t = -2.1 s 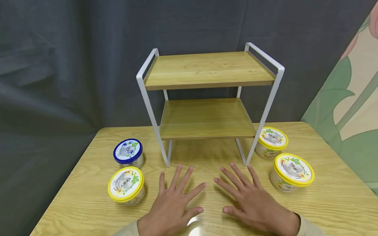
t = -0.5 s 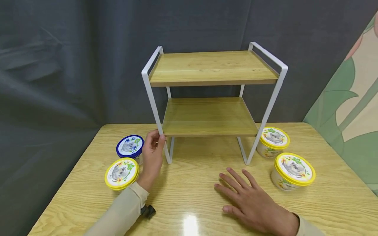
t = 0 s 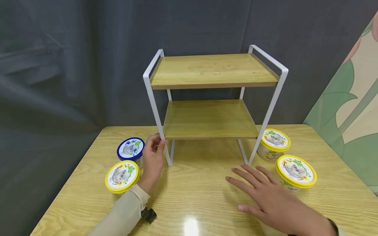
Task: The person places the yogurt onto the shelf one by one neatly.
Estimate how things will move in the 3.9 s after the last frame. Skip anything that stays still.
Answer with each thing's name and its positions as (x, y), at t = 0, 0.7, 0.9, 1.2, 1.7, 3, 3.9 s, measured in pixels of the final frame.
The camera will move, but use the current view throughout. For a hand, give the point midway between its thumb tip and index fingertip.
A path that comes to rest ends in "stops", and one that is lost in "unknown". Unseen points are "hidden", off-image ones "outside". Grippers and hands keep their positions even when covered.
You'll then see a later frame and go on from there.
yogurt tub with yellow lid: (295, 174) (295, 174) (295, 174) (295, 174) (293, 174) (261, 175) (242, 176)
right hand: (236, 193) (304, 164) (309, 169) (306, 171) (303, 171) (268, 173) (249, 172)

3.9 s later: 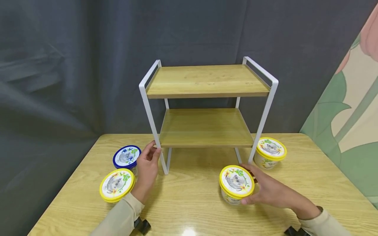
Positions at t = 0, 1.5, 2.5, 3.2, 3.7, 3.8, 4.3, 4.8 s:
yogurt tub with yellow lid: (236, 185) (232, 179) (233, 141) (229, 136) (229, 129) (229, 129) (230, 126) (229, 125)
right hand: (245, 181) (238, 175) (242, 136) (240, 130) (239, 124) (239, 123) (240, 120) (242, 119)

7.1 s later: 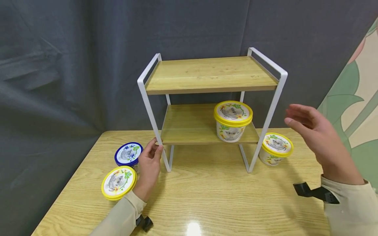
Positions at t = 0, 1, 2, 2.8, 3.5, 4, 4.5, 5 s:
yogurt tub with yellow lid: (275, 149) (275, 149) (275, 155) (272, 173) (260, 181) (239, 182) (229, 178) (226, 174)
right hand: (291, 115) (279, 142) (274, 148) (274, 169) (260, 177) (242, 179) (230, 173) (227, 165)

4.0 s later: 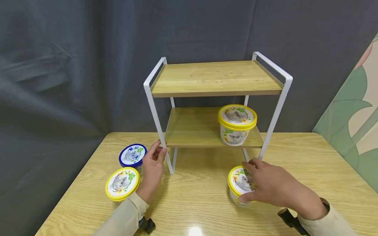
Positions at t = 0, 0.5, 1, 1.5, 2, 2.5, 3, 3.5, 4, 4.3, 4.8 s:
yogurt tub with yellow lid: (243, 186) (233, 181) (230, 178) (227, 176) (227, 177) (224, 177) (224, 177) (224, 175) (225, 174) (235, 165) (256, 143)
right hand: (245, 184) (233, 177) (230, 169) (231, 172) (234, 173) (230, 174) (229, 174) (229, 172) (231, 171) (241, 163) (267, 142)

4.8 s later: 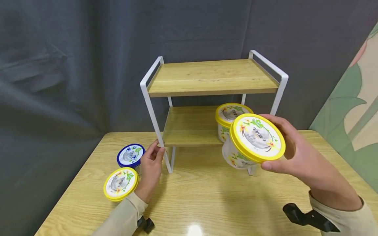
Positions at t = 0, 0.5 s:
yogurt tub with yellow lid: (253, 142) (271, 105)
right hand: (264, 140) (284, 99)

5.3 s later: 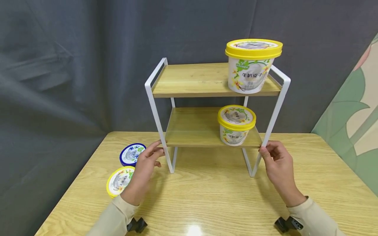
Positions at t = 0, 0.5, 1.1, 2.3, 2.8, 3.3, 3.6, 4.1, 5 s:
yogurt tub with yellow lid: (120, 182) (120, 182) (125, 185) (149, 189) (165, 189) (178, 188) (184, 185) (186, 183) (188, 182)
left hand: (168, 145) (142, 160) (129, 185) (150, 187) (165, 187) (178, 184) (183, 181) (184, 178) (189, 178)

